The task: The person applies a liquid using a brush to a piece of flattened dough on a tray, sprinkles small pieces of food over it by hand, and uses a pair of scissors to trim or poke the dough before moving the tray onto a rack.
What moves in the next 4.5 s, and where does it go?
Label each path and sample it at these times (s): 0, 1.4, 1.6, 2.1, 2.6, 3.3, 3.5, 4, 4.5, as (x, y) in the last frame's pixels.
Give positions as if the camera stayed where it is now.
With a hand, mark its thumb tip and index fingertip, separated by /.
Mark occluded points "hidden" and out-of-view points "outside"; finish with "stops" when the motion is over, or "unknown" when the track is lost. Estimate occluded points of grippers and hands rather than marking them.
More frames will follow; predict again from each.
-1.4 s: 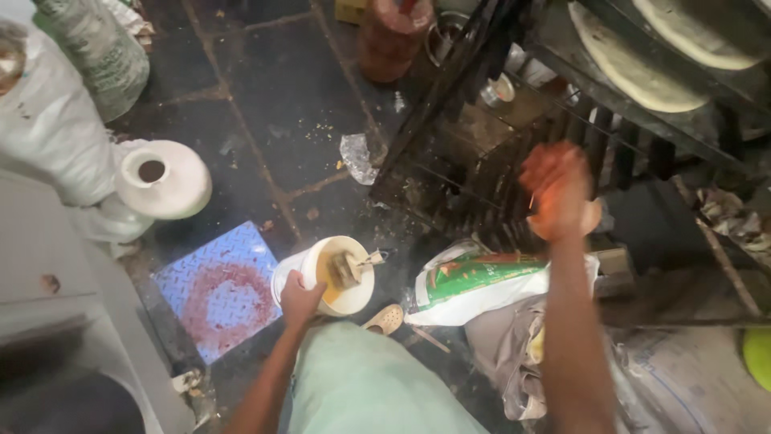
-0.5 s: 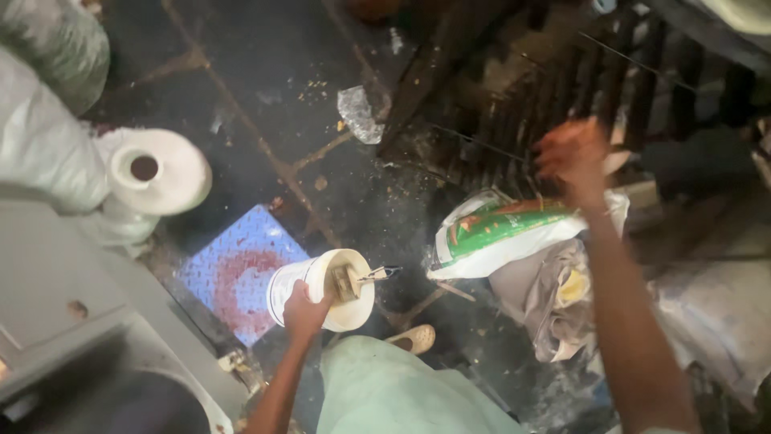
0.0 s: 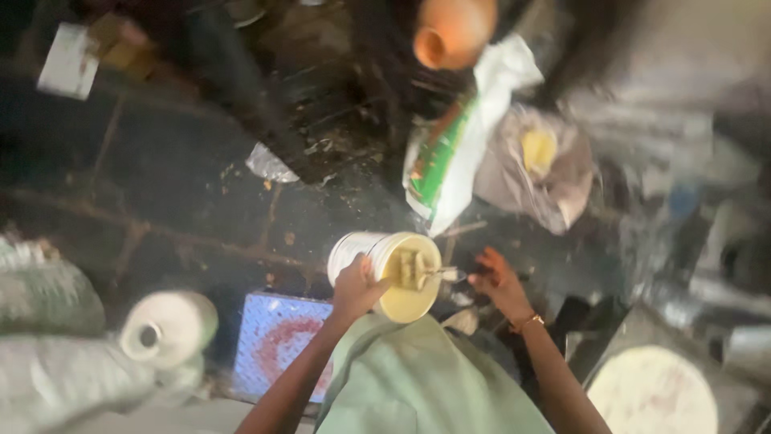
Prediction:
white plastic bucket: (390, 275) (627, 370) (632, 362) (625, 294) (606, 259) (622, 227) (626, 233) (615, 260) (604, 270)
wide pastry brush: (424, 271) outside outside outside (689, 433) (708, 432) outside outside outside
left hand: (387, 279)/(365, 272) (612, 341)/(607, 326) (614, 334)/(611, 319) (605, 280)/(601, 267) (588, 245)/(583, 232) (610, 213)/(610, 200) (614, 216)/(613, 202) (607, 240)/(603, 227) (593, 251)/(590, 238)
right hand: (472, 277)/(483, 249) outside outside outside outside outside outside outside outside

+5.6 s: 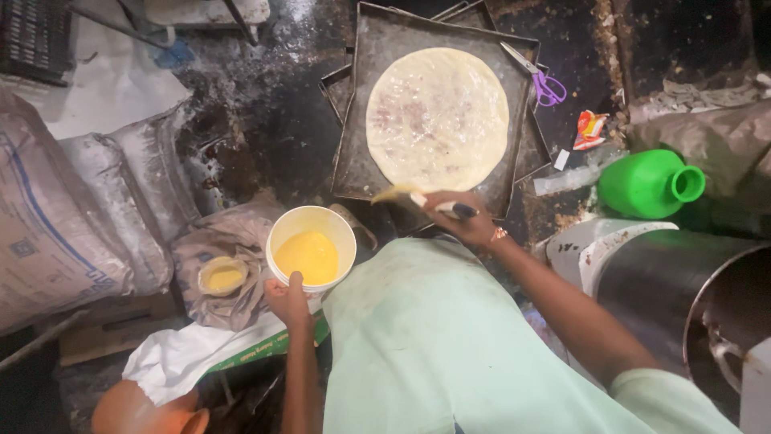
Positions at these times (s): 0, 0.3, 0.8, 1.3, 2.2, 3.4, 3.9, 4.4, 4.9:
white plastic bucket: (311, 250) (305, 248) (296, 255) (294, 251) (362, 256) (286, 365) (336, 354) (341, 339) (337, 339)
wide pastry brush: (417, 199) (516, 113) (423, 122) (426, 107) (470, 114) (326, 315) stops
left hand: (297, 273)/(286, 283) (290, 273)/(280, 282) (282, 278)/(272, 291) (283, 272)/(270, 282) (349, 284)/(339, 291) (299, 378)/(295, 392) (349, 376)/(345, 385) (352, 367)/(346, 372) (338, 345)/(333, 351)
right hand: (440, 206)/(435, 201) (506, 125)/(506, 120) (424, 128)/(419, 121) (421, 100)/(416, 96) (501, 131)/(492, 123) (223, 277)/(231, 278) unknown

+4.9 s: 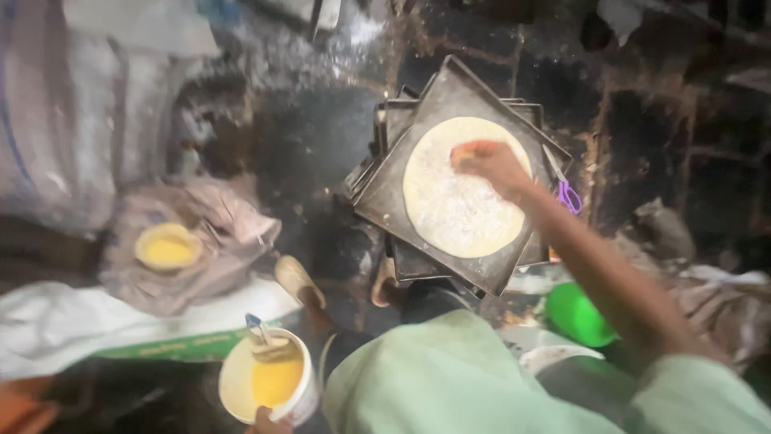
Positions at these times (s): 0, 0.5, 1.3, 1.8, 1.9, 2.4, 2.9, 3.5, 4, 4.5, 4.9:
white plastic bucket: (269, 377) (285, 394) (258, 356) (256, 365) (262, 370) (260, 360) (255, 359) (258, 372) (235, 359) (256, 296) (304, 281)
left hand: (267, 385)/(258, 390) (296, 410)/(286, 414) (252, 387)/(259, 391) (267, 388)/(265, 395) (280, 399)/(264, 400) (257, 388)/(262, 391) (252, 386)/(256, 394) (256, 397)/(248, 407) (225, 376)/(211, 382) (244, 312)/(235, 324) (290, 304)/(288, 311)
right hand: (459, 165)/(455, 158) (567, 163)/(565, 157) (524, 168)/(516, 161) (578, 192)/(570, 183) (597, 187)/(589, 175) (638, 194)/(636, 180) (547, 176)/(538, 188) (182, 245)/(177, 252) (319, 246)/(326, 262) (497, 230)/(501, 236) (575, 205)/(598, 211)

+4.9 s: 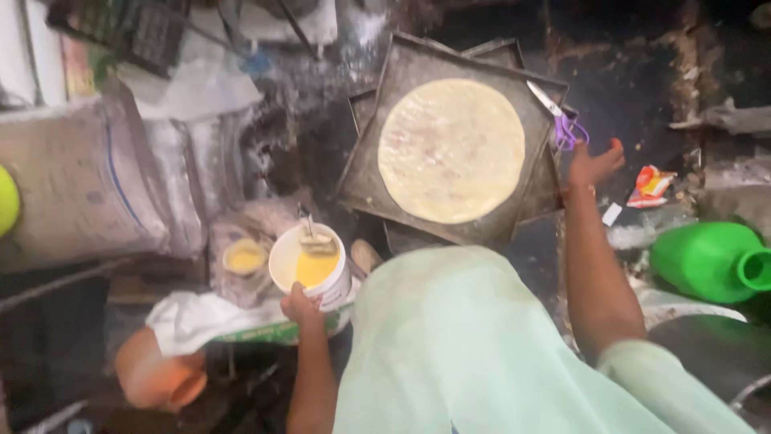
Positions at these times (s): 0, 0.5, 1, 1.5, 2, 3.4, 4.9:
white plastic bucket: (310, 262) (329, 287) (320, 267) (314, 279) (309, 303) (312, 274) (311, 241)
purple-handled scissors: (560, 118) (586, 102) (524, 164) (509, 96) (416, 84) (448, 119) (561, 218)
left hand: (299, 282)/(300, 287) (318, 302)/(324, 308) (312, 286)/(313, 292) (307, 297)/(307, 302) (307, 323)/(317, 326) (325, 299)/(313, 294) (311, 257)/(307, 266)
right hand: (577, 133)/(609, 131) (588, 105)/(586, 111) (521, 161)/(530, 158) (513, 84)/(513, 82) (414, 86)/(418, 80) (450, 118)/(448, 110) (589, 248)/(580, 238)

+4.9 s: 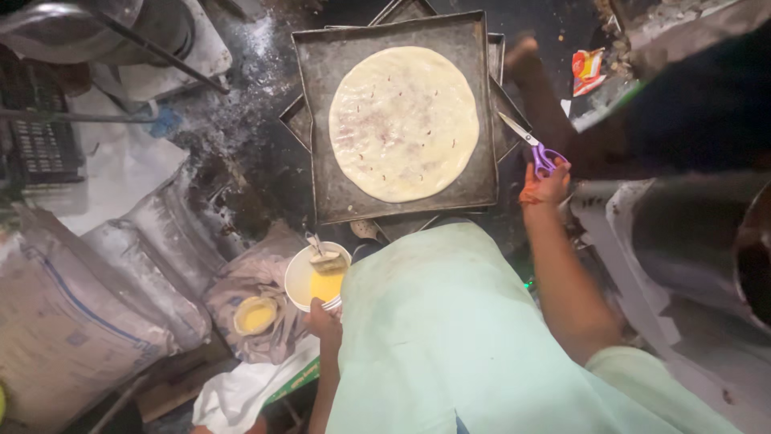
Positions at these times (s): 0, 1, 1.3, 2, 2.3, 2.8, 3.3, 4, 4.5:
white plastic bucket: (318, 277) (327, 305) (365, 326) (425, 383) (439, 399) (485, 430) outside outside outside
square metal tray with round dough: (401, 122) (400, 123) (400, 123) (379, 170) (311, 318) outside outside outside outside
left hand: (326, 293)/(326, 303) (329, 324)/(334, 324) (365, 345)/(374, 349) (428, 397)/(440, 389) (443, 414)/(452, 413) outside outside outside outside
right hand: (572, 161)/(560, 156) (480, 121)/(490, 102) (474, 91)/(468, 101) (463, 162)/(442, 155) (399, 308)/(363, 286) outside outside outside (389, 332)/(390, 308)

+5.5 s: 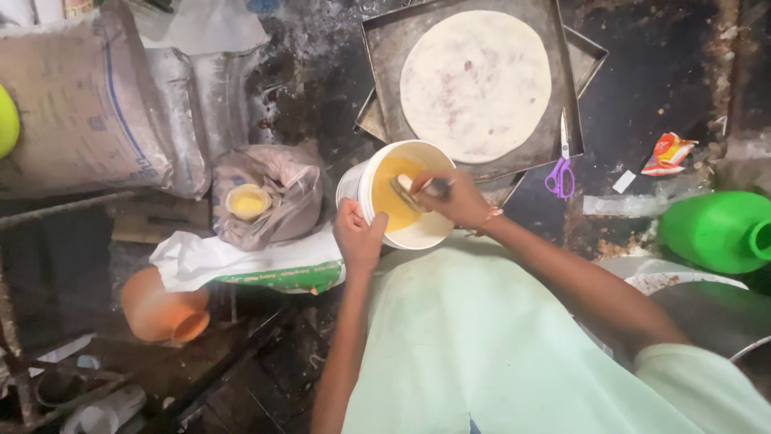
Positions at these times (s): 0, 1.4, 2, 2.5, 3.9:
white plastic bucket: (401, 194) (298, 138) (303, 168) (306, 208) (298, 185)
wide pastry brush: (413, 190) (472, 89) (438, 86) (495, 105) (471, 163)
left hand: (380, 215)/(364, 218) (278, 150)/(266, 158) (287, 185)/(280, 193) (297, 221)/(300, 232) (285, 201)/(286, 208)
right hand: (418, 196)/(415, 188) (452, 63)/(452, 48) (435, 77)/(436, 66) (465, 97)/(464, 85) (452, 142)/(452, 134)

